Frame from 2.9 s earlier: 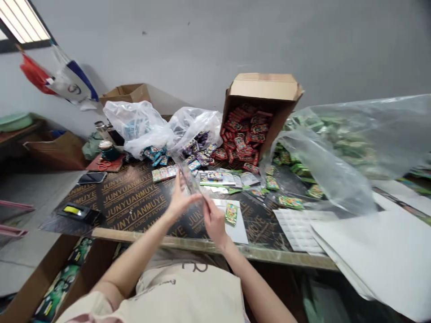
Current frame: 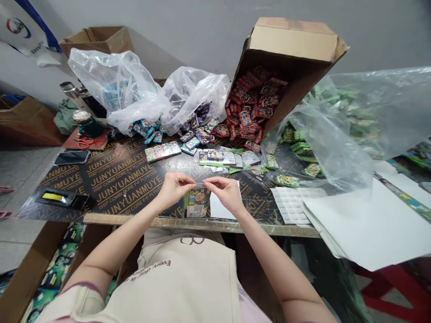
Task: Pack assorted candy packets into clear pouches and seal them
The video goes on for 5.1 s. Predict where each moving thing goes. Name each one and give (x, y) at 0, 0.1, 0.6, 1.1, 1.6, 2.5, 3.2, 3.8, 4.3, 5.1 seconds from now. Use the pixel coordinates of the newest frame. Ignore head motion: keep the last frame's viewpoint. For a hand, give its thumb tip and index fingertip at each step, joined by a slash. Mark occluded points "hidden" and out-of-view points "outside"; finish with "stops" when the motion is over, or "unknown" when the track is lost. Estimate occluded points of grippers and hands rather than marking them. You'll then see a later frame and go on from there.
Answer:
clear pouch with green printed header: (196, 201) (196, 201) (196, 197) (185, 177) (162, 183) (153, 188) (165, 190) (173, 193) (171, 194) (159, 195)
clear pouch filled with assorted candy: (163, 151) (163, 151) (163, 150) (121, 156) (106, 159) stops
blue candy packet: hidden hidden (187, 148) (187, 148) (185, 148) (186, 179) (193, 194) (194, 192) hidden hidden
blue candy packet: (192, 143) (192, 143) (192, 143) (192, 143) (192, 142) (176, 165) stops
purple candy packet: (215, 155) (215, 155) (215, 155) (215, 155) (215, 155) (215, 155) (215, 155) (215, 155) (214, 155) (190, 181)
left hand: (196, 184)/(196, 185) (196, 188)/(198, 189) (171, 160)/(166, 144) (130, 163)/(125, 150) (147, 177)/(145, 172) (185, 181)/(183, 174) (178, 199)/(181, 170) (182, 204)/(184, 173) (183, 202)/(191, 181) (189, 175)/(186, 169)
right hand: (205, 183)/(203, 183) (206, 186)/(204, 184) (208, 182)/(206, 176) (203, 158)/(203, 154) (183, 154)/(185, 149) (186, 189)/(191, 166) (195, 206)/(194, 182) (194, 203)/(196, 177) (211, 165)/(217, 152) (193, 194)/(201, 169)

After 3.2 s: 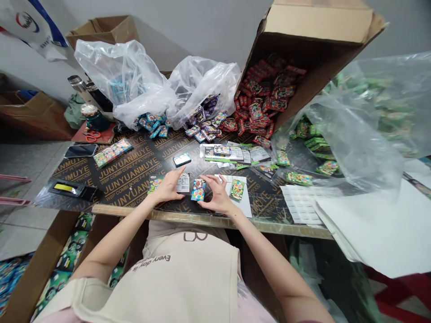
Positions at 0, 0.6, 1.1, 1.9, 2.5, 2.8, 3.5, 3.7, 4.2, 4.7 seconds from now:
clear pouch with green printed header: (170, 185) (178, 188) (176, 189) (164, 189) (164, 189) (164, 189) (177, 182) (176, 182) (166, 186) (166, 186)
purple candy packet: (222, 151) (222, 151) (221, 150) (196, 176) (197, 185) (196, 183) (194, 180) hidden hidden hidden
red candy packet: hidden hidden hidden hidden hidden hidden hidden hidden (248, 123) (204, 176)
left hand: (183, 194)/(186, 165) (187, 199)/(190, 168) (188, 197)/(197, 176) (194, 170)/(192, 163) (202, 184)/(201, 183) (194, 178)/(196, 178) (183, 193)/(180, 163) (185, 192)/(185, 164) (188, 192)/(195, 178) (198, 168)/(206, 177)
right hand: (200, 201)/(199, 178) (199, 198)/(202, 172) (218, 161)/(224, 147) (199, 189)/(207, 164) (193, 195)/(190, 170) (200, 191)/(201, 167) (194, 190)/(202, 165) (200, 177)/(201, 162) (248, 123)/(253, 119) (213, 170)/(206, 165)

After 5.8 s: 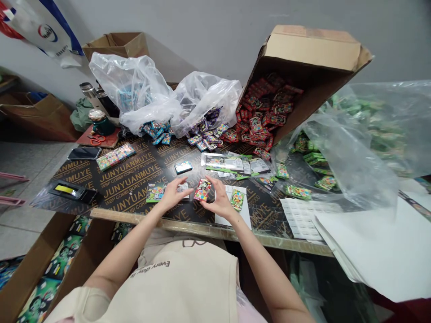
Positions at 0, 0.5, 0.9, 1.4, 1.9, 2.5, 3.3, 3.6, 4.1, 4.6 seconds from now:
clear pouch with green printed header: (167, 192) (177, 194) (172, 195) (164, 198) (164, 198) (164, 198) (179, 190) (198, 193) (199, 198) (202, 200)
red candy packet: (203, 189) (195, 195) hidden hidden hidden hidden hidden hidden hidden hidden
green candy packet: hidden hidden hidden (257, 184) (196, 183) (194, 196) (194, 181) hidden hidden hidden
left hand: (193, 193)/(190, 180) (182, 205)/(185, 176) (185, 202)/(192, 182) (211, 199)/(209, 190) (196, 184)/(194, 184) (200, 193)/(197, 183) (187, 200)/(181, 171) (189, 177)/(194, 179) (193, 178)/(194, 175) (199, 177)/(200, 178)
right hand: (203, 200)/(204, 177) (192, 207)/(194, 179) (231, 184)/(237, 172) (250, 193)/(266, 172) (206, 202)/(216, 178) (196, 211)/(199, 182) (199, 190)/(205, 166) (206, 169)/(207, 167) (210, 178)/(210, 174) (211, 177)/(211, 176)

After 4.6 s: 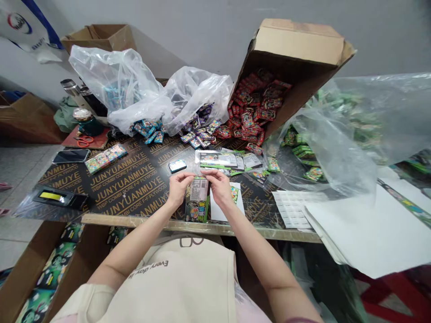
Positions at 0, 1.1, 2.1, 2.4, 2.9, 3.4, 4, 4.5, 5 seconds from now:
clear pouch with green printed header: (197, 198) (198, 200) (200, 200) (200, 201) (199, 200) (199, 201) (188, 194) (174, 198) (189, 194)
left hand: (193, 176)/(194, 176) (199, 182)/(201, 183) (199, 182)/(198, 183) (199, 183)/(198, 183) (198, 182)/(200, 184) (197, 183)/(198, 183) (182, 177)/(179, 173) (183, 215)/(197, 199) (187, 177)/(187, 174)
right hand: (206, 175)/(205, 173) (227, 173)/(223, 169) (224, 183)/(221, 184) (224, 184)/(221, 186) (219, 170)/(221, 172) (196, 181)/(203, 180) (219, 170)/(217, 166) (238, 185)/(234, 186) (244, 177)/(244, 179)

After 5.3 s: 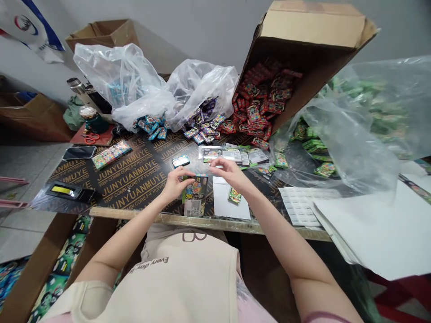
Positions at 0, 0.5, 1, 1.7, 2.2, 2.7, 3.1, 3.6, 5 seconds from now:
clear pouch with green printed header: (195, 196) (192, 196) (192, 196) (137, 177) (110, 149) (115, 148) (119, 147) stops
second clear pouch with green printed header: (219, 154) (219, 154) (219, 154) (219, 154) (219, 154) (221, 152) (219, 155) (190, 182) (191, 189)
left hand: (194, 179)/(195, 176) (194, 180)/(193, 179) (199, 185)/(192, 172) (148, 181)/(149, 166) (122, 157)/(117, 141) unknown
right hand: (209, 168)/(213, 170) (193, 176)/(200, 175) (194, 173)/(201, 169) (183, 205)/(180, 196) (183, 205)/(180, 195) (214, 166)/(216, 151) (220, 162)/(218, 158) (199, 176)/(192, 168) (199, 170)/(195, 170)

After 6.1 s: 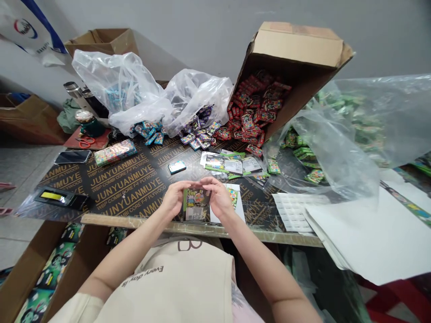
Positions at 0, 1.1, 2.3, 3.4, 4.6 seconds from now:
second clear pouch with green printed header: (196, 203) (194, 205) (145, 197) (160, 190) (150, 193)
blue candy packet: (177, 167) (177, 167) (178, 197) hidden hidden
left hand: (190, 183)/(193, 183) (188, 191)/(190, 192) (176, 186)/(176, 188) (172, 201)/(170, 170) (186, 180)/(189, 181)
right hand: (203, 182)/(201, 182) (208, 190)/(202, 187) (181, 204)/(178, 182) (182, 190)/(183, 172) (181, 195)/(185, 167)

